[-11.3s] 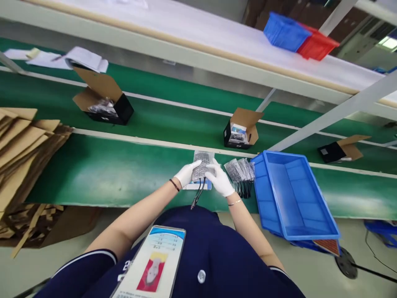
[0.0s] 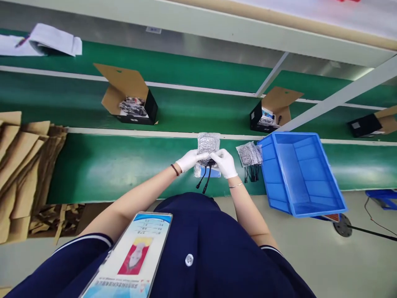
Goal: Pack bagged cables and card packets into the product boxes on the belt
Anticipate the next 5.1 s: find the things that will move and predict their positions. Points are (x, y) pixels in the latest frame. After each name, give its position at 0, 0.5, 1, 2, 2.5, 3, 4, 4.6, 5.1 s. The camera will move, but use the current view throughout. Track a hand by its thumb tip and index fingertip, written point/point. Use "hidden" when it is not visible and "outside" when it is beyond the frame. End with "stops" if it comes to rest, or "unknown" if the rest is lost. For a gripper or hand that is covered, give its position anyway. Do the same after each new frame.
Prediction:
black cable in bubble bag: (208, 147) (143, 131) (90, 163) (117, 43) (145, 79) (163, 90) (246, 121) stops
blue and white card packet: (208, 171) (208, 171) (174, 148) (209, 132) (246, 115) stops
left hand: (208, 155)/(211, 153) (191, 147)/(197, 146) (170, 161)/(170, 160) (159, 99)/(158, 97) (165, 127)/(162, 115) (172, 131)/(175, 121) (194, 131)/(200, 126) (183, 177)/(190, 171) (188, 157)/(193, 161)
right hand: (210, 154)/(215, 157) (227, 142)/(209, 139) (171, 165)/(176, 148) (174, 117)/(178, 109) (186, 121)/(186, 118) (191, 124)/(191, 124) (211, 128)/(220, 122) (211, 175)/(220, 169) (218, 171)/(216, 170)

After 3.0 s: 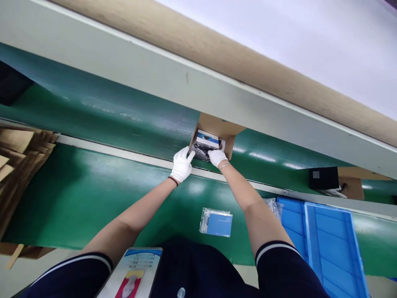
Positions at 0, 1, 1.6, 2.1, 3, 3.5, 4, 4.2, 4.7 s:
black cable in bubble bag: (204, 151) outside stops
black cable in bubble bag: hidden hidden hidden hidden hidden (262, 204) (252, 209) (251, 213) (249, 218)
card packet with red printed side: (216, 223) (216, 223) (218, 222) (226, 233) (210, 243) (191, 232) (210, 275) (214, 289) (192, 255)
left hand: (188, 163)/(194, 151) (213, 170)/(221, 163) (189, 227)/(196, 217) (202, 210)/(203, 207) (204, 245)/(200, 220) (186, 234)/(184, 219) (197, 262)/(189, 255) (197, 272)/(187, 274) unknown
right hand: (210, 156)/(209, 155) (233, 171)/(244, 165) (220, 224)/(231, 216) (231, 230)/(230, 229) (211, 237)/(208, 230) (257, 210)/(269, 206) (249, 213)/(255, 207) (249, 215)/(253, 210) (251, 220)/(249, 215)

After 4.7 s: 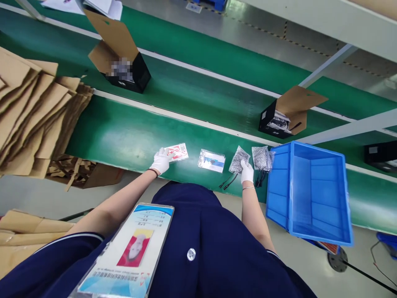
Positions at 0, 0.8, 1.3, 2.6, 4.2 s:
black cable in bubble bag: (239, 161) (213, 147) (212, 141) (213, 134) (174, 60)
card packet with red printed side: (183, 156) (172, 153) stops
blue and white card packet: (212, 161) (212, 161) (212, 161) (206, 154) (265, 93)
right hand: (241, 160)/(240, 160) (219, 154)/(225, 160) (223, 153)/(227, 156) (213, 168)/(218, 162) (197, 107)/(195, 107)

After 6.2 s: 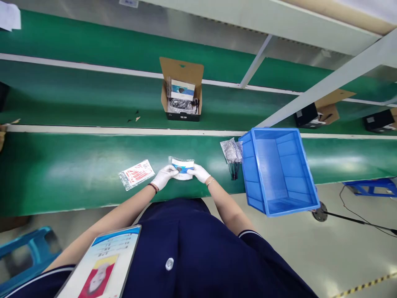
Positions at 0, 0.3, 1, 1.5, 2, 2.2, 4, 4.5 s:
black cable in bubble bag: hidden (230, 149) (163, 160) (159, 154) (159, 153) (152, 160) (153, 150) (140, 144)
blue and white card packet: (182, 168) (184, 173) hidden hidden hidden hidden (65, 150) (58, 88)
left hand: (178, 171)/(174, 171) (179, 177)/(179, 175) (166, 158)/(170, 158) (165, 163)/(168, 158) (165, 163)/(167, 158) (155, 161)/(159, 156) (90, 154)/(89, 166) (56, 92)/(57, 95)

